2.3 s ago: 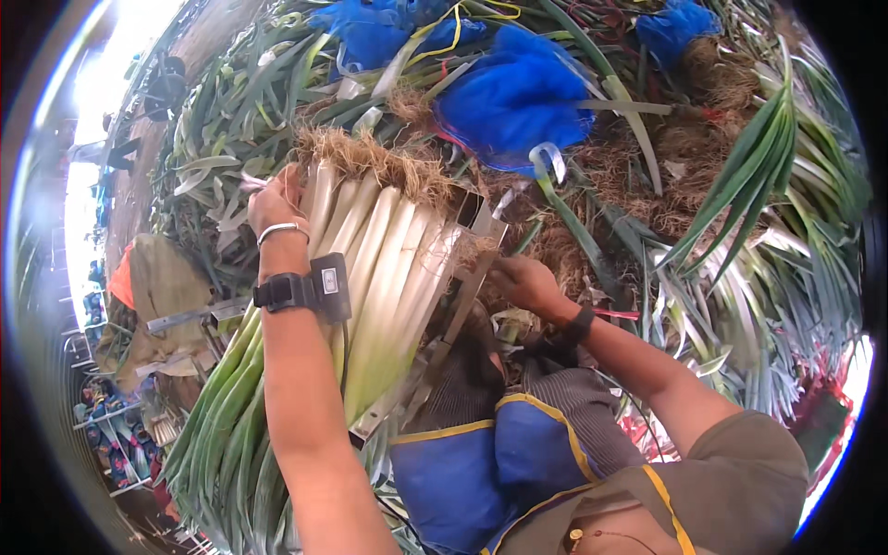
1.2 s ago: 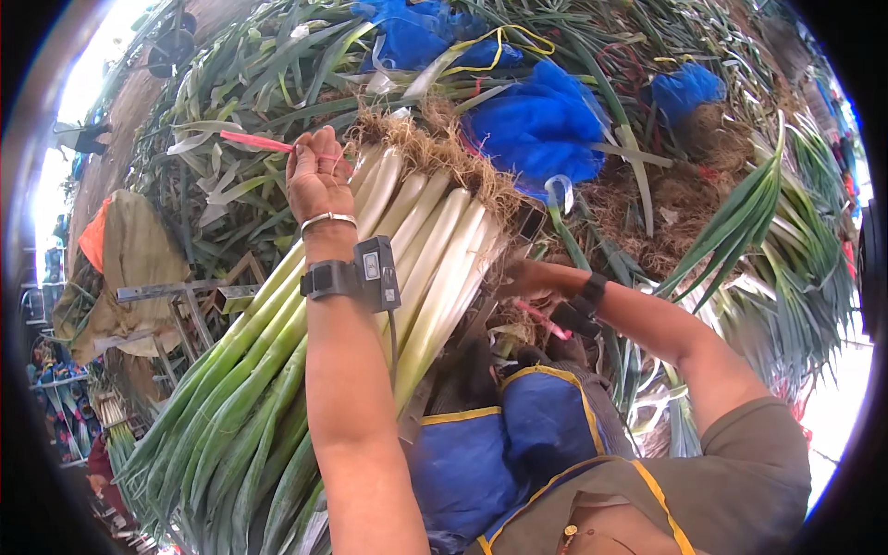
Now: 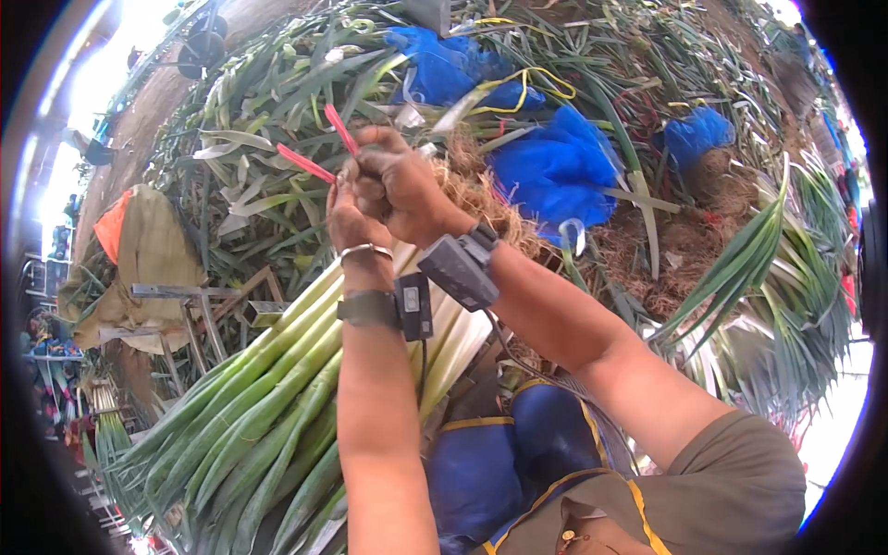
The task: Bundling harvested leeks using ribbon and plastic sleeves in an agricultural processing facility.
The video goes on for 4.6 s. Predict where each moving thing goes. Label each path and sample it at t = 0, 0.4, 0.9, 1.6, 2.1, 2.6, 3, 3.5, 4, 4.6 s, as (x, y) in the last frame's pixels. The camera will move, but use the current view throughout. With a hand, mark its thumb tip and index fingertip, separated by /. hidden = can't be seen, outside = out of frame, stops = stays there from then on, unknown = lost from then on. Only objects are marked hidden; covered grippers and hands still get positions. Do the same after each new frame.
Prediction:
pink plastic ribbon: (340, 166) (322, 183) (354, 155) (337, 179) (328, 227) (324, 228) (309, 227) (320, 183) (343, 159) (332, 171)
left hand: (335, 175)/(342, 166) (318, 186)/(324, 178) (348, 176)/(353, 166) (323, 237)/(322, 240) (322, 212)/(330, 211) (324, 199)/(338, 210) (311, 202)/(322, 201) (342, 186)/(347, 178) (301, 188)/(297, 181) (337, 188)/(348, 187)
right hand: (352, 151)/(353, 140) (359, 183)/(349, 181) (343, 195)/(344, 195) (336, 203)/(335, 201) (335, 218)/(330, 209) (333, 213)/(340, 203) (331, 218)/(336, 217) (337, 199)/(339, 193) (347, 173)/(355, 173) (355, 172)/(358, 169)

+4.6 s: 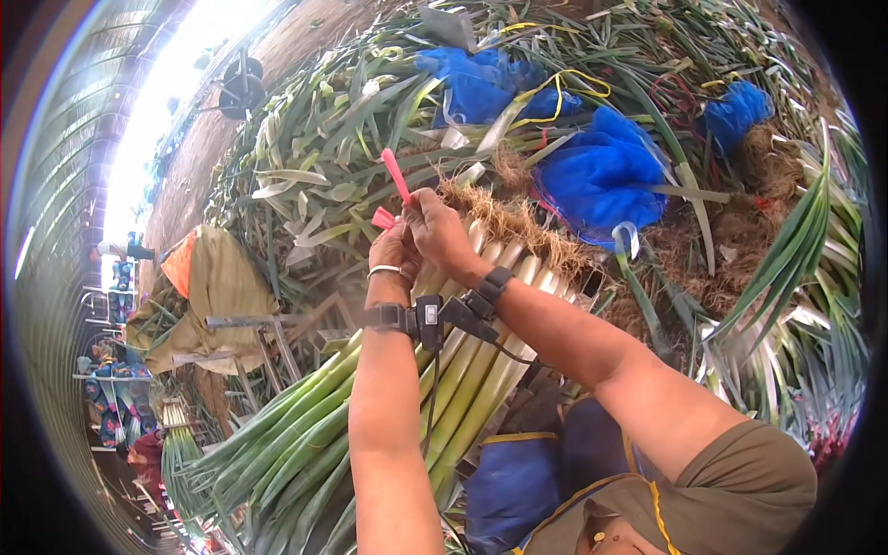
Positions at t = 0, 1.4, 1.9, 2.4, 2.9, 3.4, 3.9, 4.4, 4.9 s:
pink plastic ribbon: (400, 201) (463, 226) (467, 246) (500, 274) (508, 271) (509, 288) (476, 249) (446, 235) (434, 234)
left hand: (408, 214)/(418, 212) (442, 224)/(446, 217) (435, 228)/(438, 222) (452, 229)/(448, 218) (451, 236)/(440, 222) (447, 237)/(437, 219) (435, 213)/(438, 215) (437, 235)/(436, 235) (444, 244)/(441, 237)
right hand: (419, 203)/(421, 199) (434, 202)/(428, 203) (452, 243)/(429, 234) (467, 274)/(430, 257) (480, 267)/(465, 268) (481, 264)/(476, 260) (446, 235)/(444, 233) (415, 235)/(427, 234) (419, 244)/(444, 237)

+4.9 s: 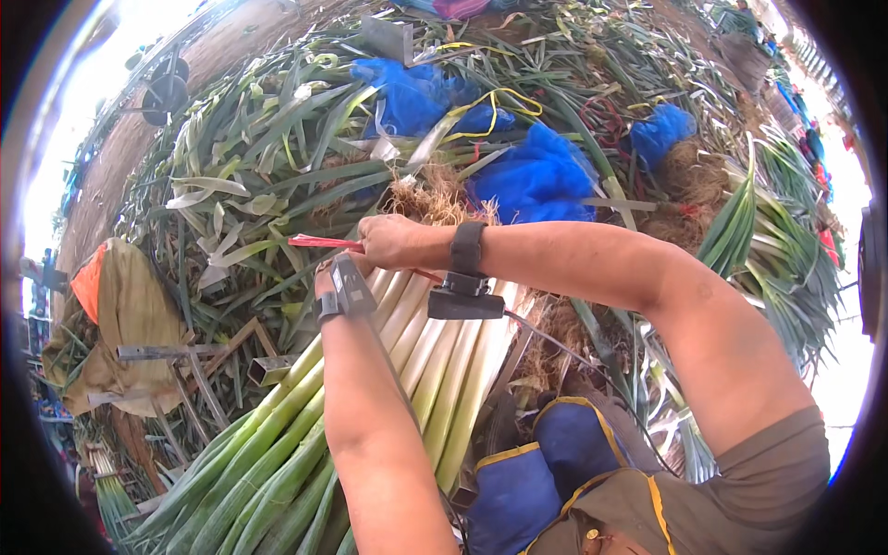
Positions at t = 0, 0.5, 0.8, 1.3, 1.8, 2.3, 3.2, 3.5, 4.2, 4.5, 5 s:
pink plastic ribbon: (361, 250) (363, 247) (379, 232) (359, 251) (385, 260) (391, 264) (389, 265) (395, 265) (404, 264) (403, 273) (416, 271)
left hand: (368, 262)/(363, 255) (323, 212)/(333, 226) (363, 224)/(358, 189) (347, 268)/(348, 271) (363, 281)/(368, 283) (379, 265)/(382, 254) (383, 255)/(385, 247) (383, 254)/(381, 245) (381, 254)/(384, 246) (377, 249)/(381, 239) (376, 250)/(378, 240)
right hand: (351, 258)/(376, 251) (374, 251)/(378, 246) (376, 258)/(369, 254) (371, 266)/(368, 260) (382, 255)/(378, 250) (386, 256)/(364, 235) (384, 241)/(356, 207) (390, 240)/(389, 229) (403, 250)/(401, 238) (389, 244)/(386, 232) (386, 245)/(385, 229)

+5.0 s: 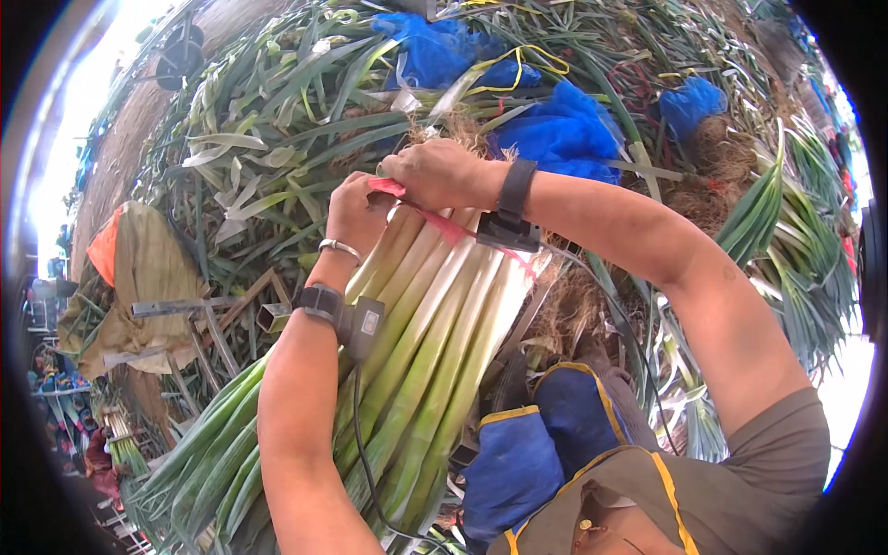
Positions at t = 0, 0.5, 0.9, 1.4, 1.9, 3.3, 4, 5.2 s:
pink plastic ribbon: (433, 219) (436, 217) (446, 224) (456, 233) stops
bundle of leeks: (375, 358) (375, 358) (375, 358) (375, 358) (393, 358) (462, 338) stops
blue mesh bag: (559, 136) (559, 136) (559, 136) (559, 136) (559, 136) (580, 138) (576, 152) (576, 152)
left hand: (393, 197)/(395, 188) (394, 192)/(393, 187) (378, 203)/(379, 197) (336, 245)/(335, 242) (348, 448)/(293, 394) (299, 449)/(270, 402) (288, 428)/(257, 388) (468, 372)/(457, 334)
right hand: (403, 192)/(402, 176) (408, 195)/(408, 178) (434, 210)/(430, 200) (462, 218)/(441, 200) (469, 251)/(450, 213) (596, 130)/(596, 123) (603, 307)/(593, 296) (609, 489)/(608, 483)

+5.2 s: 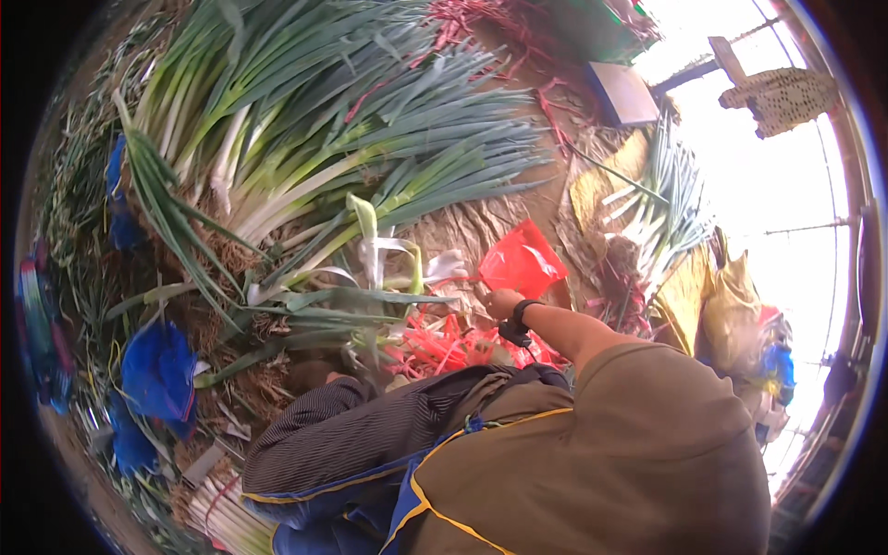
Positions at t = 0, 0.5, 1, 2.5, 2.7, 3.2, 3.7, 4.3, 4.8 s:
red plastic sleeve: (522, 262) (491, 276) (493, 277) (387, 185) (151, 266) (134, 435) (176, 471) (154, 478) (162, 523)
left hand: (293, 521)/(271, 523) (293, 540)/(276, 543) outside (246, 504)/(216, 479) (189, 419)/(171, 386) (165, 444)/(157, 425) (178, 473)/(166, 463) (171, 510)/(171, 508) (163, 501)/(155, 505)
right hand: (489, 310)/(486, 303) (510, 266)/(520, 235) (514, 287)/(515, 287) (379, 189)/(371, 182) (221, 320)/(207, 305) (156, 463)/(152, 449) (166, 461)/(171, 462) (158, 397)/(162, 396) (181, 461)/(166, 445)

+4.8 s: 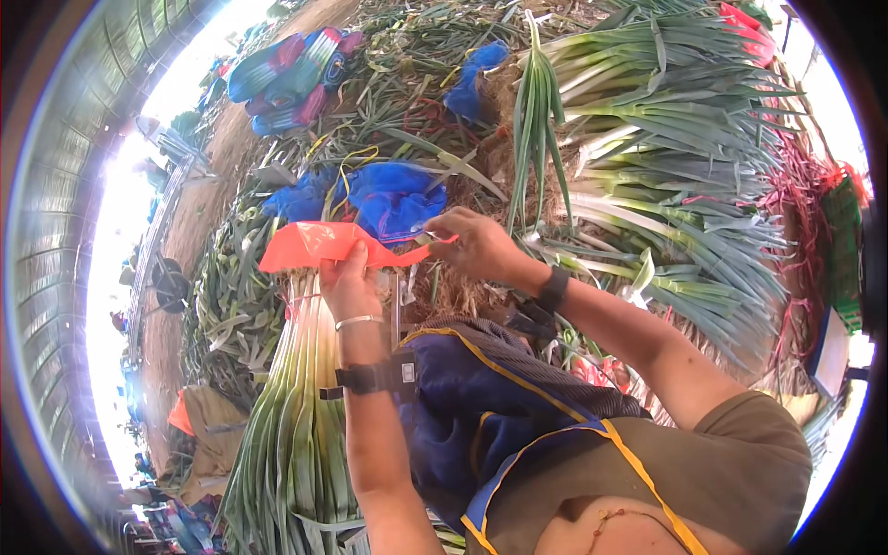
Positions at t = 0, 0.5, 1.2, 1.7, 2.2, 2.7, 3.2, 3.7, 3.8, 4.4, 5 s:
bundle of leeks: (305, 391) (305, 391) (305, 391) (305, 391) (305, 391) (305, 391) (305, 391) (296, 366) (302, 372) (336, 399) (340, 405)
red plastic sleeve: (340, 247) (389, 260) (416, 275) (423, 266) (387, 238) (289, 223) (192, 333) (245, 389) (251, 398) (259, 409) (279, 401)
left hand: (359, 243)/(343, 236) (372, 241)/(356, 233) (358, 256)/(334, 220) (346, 248)/(346, 232) (265, 262)/(264, 258) (197, 261)/(203, 260) (236, 338)/(248, 328) (284, 375)/(283, 380) (298, 380)/(290, 385) (310, 390)/(303, 398) (319, 399)/(312, 407)
right hand: (433, 249)/(433, 229) (418, 241)/(424, 239) (416, 231)/(419, 226) (464, 244)/(463, 229) (503, 190)/(498, 184) (390, 141)/(379, 152) (348, 269)/(361, 277) (360, 274)/(367, 284) (348, 280)/(361, 294) (375, 303)/(400, 318) (381, 296)/(409, 314)

